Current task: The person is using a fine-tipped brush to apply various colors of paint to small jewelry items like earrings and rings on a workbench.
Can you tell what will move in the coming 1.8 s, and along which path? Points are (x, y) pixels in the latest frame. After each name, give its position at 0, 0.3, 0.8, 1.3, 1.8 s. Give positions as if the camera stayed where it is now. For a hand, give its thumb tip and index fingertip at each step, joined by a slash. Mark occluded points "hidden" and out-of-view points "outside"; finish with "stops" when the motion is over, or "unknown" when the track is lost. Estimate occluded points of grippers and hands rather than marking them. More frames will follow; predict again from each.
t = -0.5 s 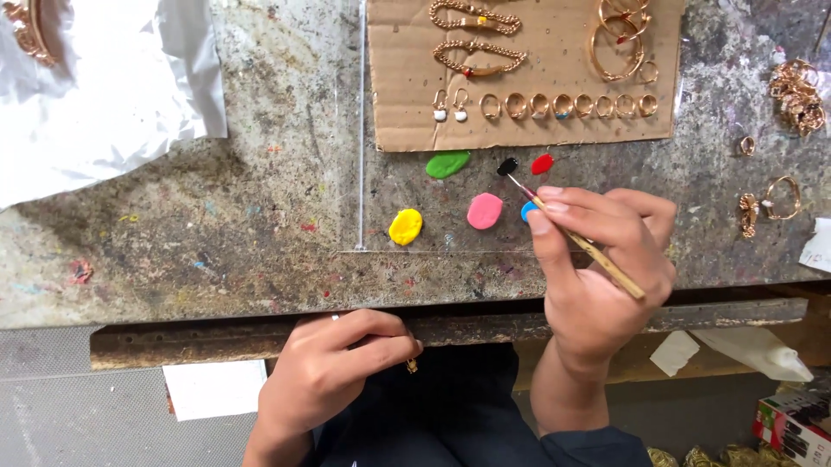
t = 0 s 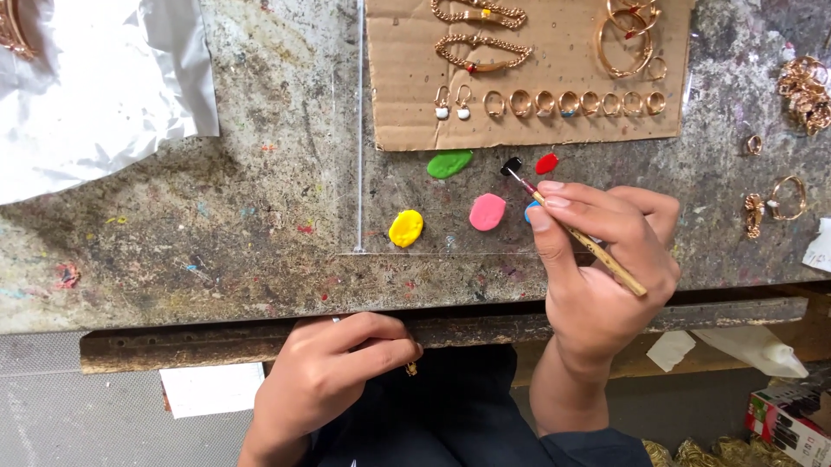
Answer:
fine-tipped brush with wooden handle: (580, 236) (595, 250) (511, 371) (498, 366) (495, 364)
right hand: (538, 199)/(556, 207) (552, 217)/(579, 225) (457, 365)/(463, 365) (450, 361)/(451, 359) (450, 366)/(450, 359)

